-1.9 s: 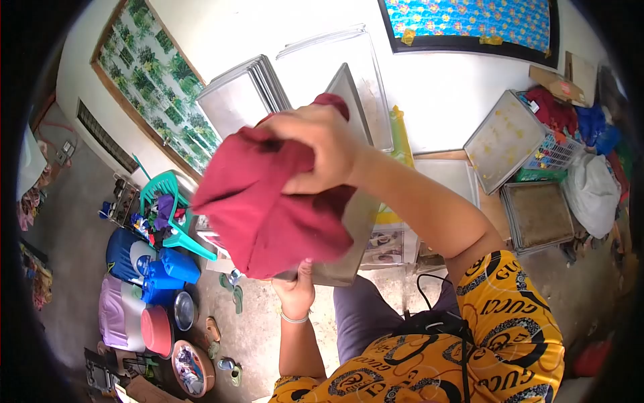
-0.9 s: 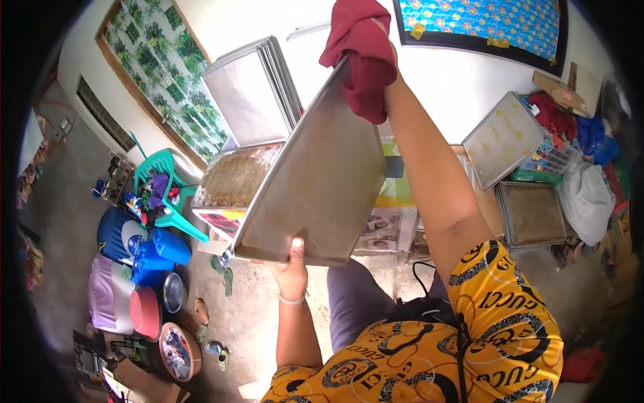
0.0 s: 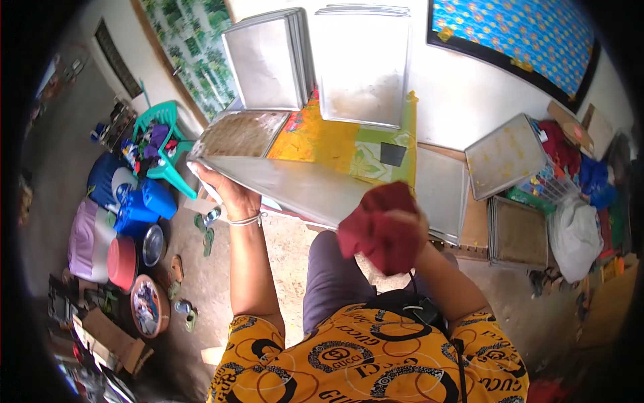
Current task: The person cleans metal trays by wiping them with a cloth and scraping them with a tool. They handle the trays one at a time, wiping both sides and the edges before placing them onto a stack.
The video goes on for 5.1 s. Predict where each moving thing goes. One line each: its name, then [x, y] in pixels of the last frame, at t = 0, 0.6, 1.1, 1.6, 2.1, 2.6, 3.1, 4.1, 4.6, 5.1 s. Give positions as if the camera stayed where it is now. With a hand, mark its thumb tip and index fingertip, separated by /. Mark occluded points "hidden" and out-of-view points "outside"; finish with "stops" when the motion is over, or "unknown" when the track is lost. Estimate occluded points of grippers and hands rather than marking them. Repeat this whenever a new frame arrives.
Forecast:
maroon cloth: [380, 228] [283, 285] [320, 206] [240, 190] [335, 168] [355, 182] [386, 235] [346, 203] [400, 184] [415, 167]
metal baking tray: [297, 186] [289, 212] [278, 227] [286, 218] [274, 215] [288, 216] [296, 215] [296, 236] [273, 222] [314, 232]
left hand: [200, 162]/[227, 137] [227, 236]/[254, 223] [223, 244]/[244, 231] [257, 259]/[253, 251] [246, 253]/[240, 239] [242, 250]/[239, 231] [238, 234]/[243, 218] [229, 237]/[241, 226] [197, 247]/[200, 233] [242, 298]/[281, 300]
right hand: [377, 232]/[377, 209] [293, 294]/[265, 271] [307, 220]/[320, 191] [227, 203]/[222, 161] [330, 155]/[344, 144] [350, 175]/[360, 163] [386, 246]/[390, 232] [342, 186]/[352, 177] [400, 171]/[410, 160] [372, 133]/[355, 136]

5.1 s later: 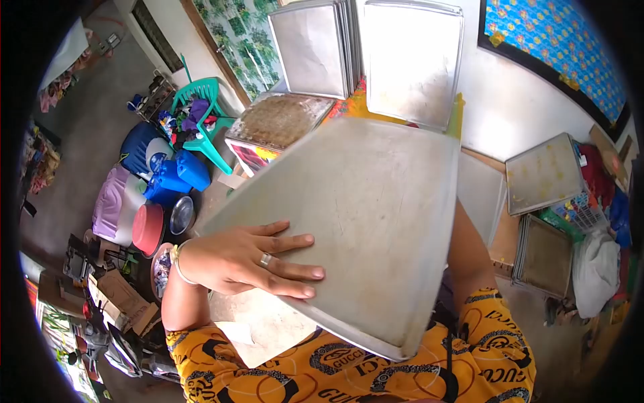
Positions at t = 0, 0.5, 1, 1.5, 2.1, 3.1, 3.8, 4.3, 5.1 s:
maroon cloth: [460, 173] [477, 159] [454, 182] [414, 153] [371, 214] hidden hidden [417, 174] [417, 174]
metal baking tray: [352, 227] [342, 187] [319, 182] [328, 199] [296, 166] [466, 91] [491, 102] [501, 52] [416, 66]
left hand: [273, 286]/[312, 295] [229, 187]/[234, 163] [213, 193]/[239, 182] [241, 193]/[268, 181] [211, 193]/[232, 171] [274, 205]/[282, 211] [334, 251]/[325, 254] [357, 164]/[346, 149] [366, 153]/[354, 142]
right hand: [419, 133]/[402, 134] [472, 172]/[457, 166] [444, 195]/[439, 179] [385, 158]/[396, 141] [368, 254]/[360, 247] [547, 162]/[529, 138] [568, 177]/[552, 160] [562, 96]/[555, 92] [456, 51]/[458, 67]

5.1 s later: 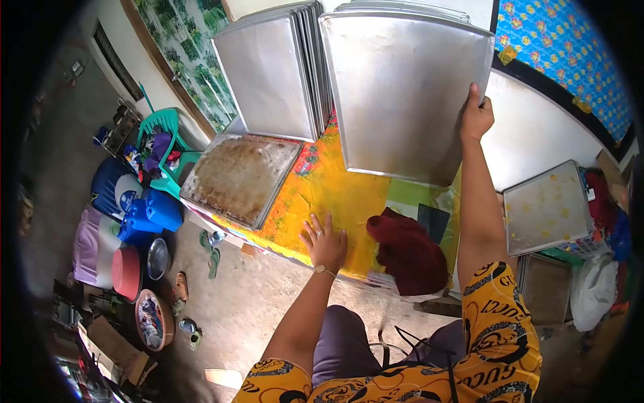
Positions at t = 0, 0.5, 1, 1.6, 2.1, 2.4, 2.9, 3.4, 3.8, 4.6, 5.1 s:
metal baking tray: [480, 245] [480, 245] [480, 245] [480, 245] [480, 245] [480, 245] [480, 245] [477, 242] [476, 238] [477, 231] [479, 228]
right hand: [472, 84]/[471, 105] [459, 85]/[482, 90] [402, 152]/[412, 113] [439, 190]/[442, 167] outside [457, 380]/[466, 374] [488, 289]/[483, 293] [491, 287]/[484, 292] [489, 281]/[484, 286] [495, 267]/[483, 274] [496, 261]/[486, 258]

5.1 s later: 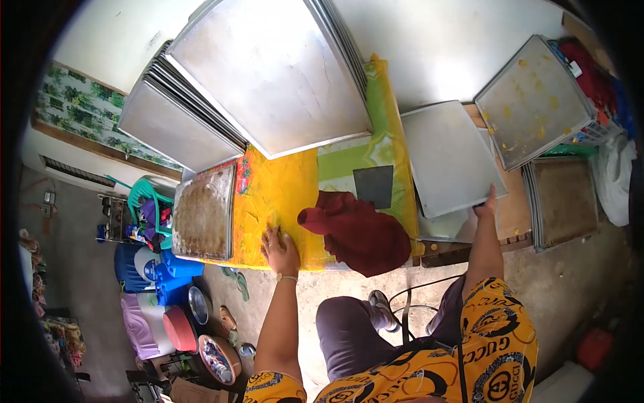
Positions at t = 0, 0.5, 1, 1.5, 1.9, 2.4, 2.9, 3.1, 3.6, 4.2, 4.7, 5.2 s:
maroon cloth: [357, 233] [357, 233] [357, 233] [357, 233] [357, 233] [357, 233] [357, 233] [340, 233] [388, 140] [375, 129] stops
metal baking tray: [451, 158] [482, 151] [476, 214] [458, 260] [456, 372] [383, 361] [269, 375] [263, 367] [255, 345] [271, 324] [276, 328] [319, 300]
dark square scraper: [373, 186] [373, 186] [373, 186] [373, 186] [373, 186] [373, 186] [373, 186] [373, 186] [373, 186] [373, 186] [401, 224] [485, 247]
left hand: [286, 236]/[276, 227] [286, 235]/[276, 226] [285, 236]/[276, 227] [285, 237]/[275, 228] [282, 239]/[268, 229] [339, 375]/[333, 351] [270, 397]/[262, 385] [262, 400]/[256, 391] [257, 385]/[250, 370] [270, 364]/[266, 345] [272, 372]/[265, 353] [307, 330]/[307, 314]
right hand: [491, 185]/[480, 184] [500, 169]/[498, 174] [500, 214]/[499, 219] [507, 241]/[510, 232] [564, 324]/[557, 308] [569, 353]/[560, 316] [317, 313]/[322, 297] [330, 282]/[318, 249] [390, 169]/[393, 136] [360, 154]/[371, 119] [397, 274]/[389, 252] [496, 281]/[495, 257]

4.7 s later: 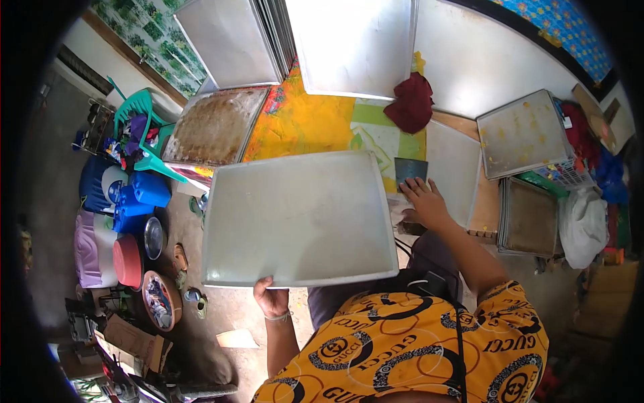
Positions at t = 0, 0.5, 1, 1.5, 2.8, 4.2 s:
metal baking tray: [300, 220] [345, 200] [349, 201] [345, 197] [340, 195] [334, 195]
dark square scraper: [411, 173] [475, 203] [409, 243] [409, 195] [404, 150] [352, 192]
left hand: [269, 280]/[264, 259] [313, 242]/[315, 227] [378, 245]/[390, 237] [381, 247]/[391, 248] [375, 251]/[386, 247] [371, 253]/[381, 240]
right hand: [406, 205]/[405, 185] [488, 213]/[487, 199] [418, 261]/[402, 251] [412, 208]/[401, 191] [411, 158]/[396, 146] [351, 202]/[339, 189]

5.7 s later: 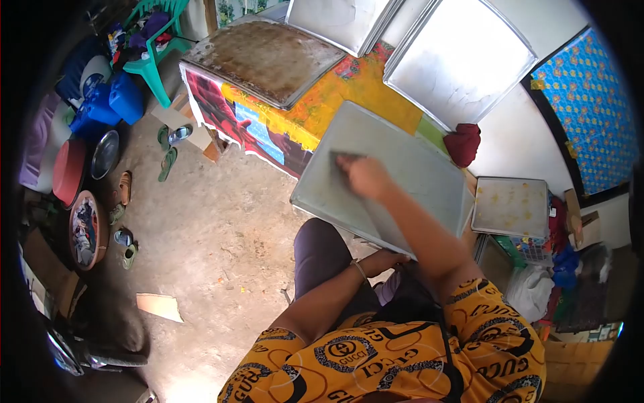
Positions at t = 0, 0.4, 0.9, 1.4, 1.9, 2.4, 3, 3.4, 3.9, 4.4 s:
metal baking tray: [384, 179] [384, 177] [383, 180] [390, 174] [396, 174] [402, 181] [413, 203] [411, 209] [403, 198] [400, 187]
dark square scraper: [344, 166] [343, 181] [354, 117] [335, 162] [340, 183] [390, 223] [425, 249] [373, 233] [354, 200] [348, 168]
left hand: [407, 257]/[412, 254] [409, 257]/[413, 255] [410, 253]/[411, 251] [405, 246]/[412, 242] [409, 247]/[413, 248] [333, 208]/[352, 196] [340, 226]/[369, 212] [330, 240]/[372, 217] [325, 237]/[365, 213] [363, 235]/[378, 220]
right hand: [349, 171]/[340, 161] [350, 191]/[338, 173] [359, 127]/[359, 126] [340, 166]/[337, 160] [349, 197]/[336, 177] [395, 239]/[388, 214] [430, 264]/[427, 249] [379, 246]/[371, 226] [359, 209]/[353, 193] [349, 179]/[350, 173]

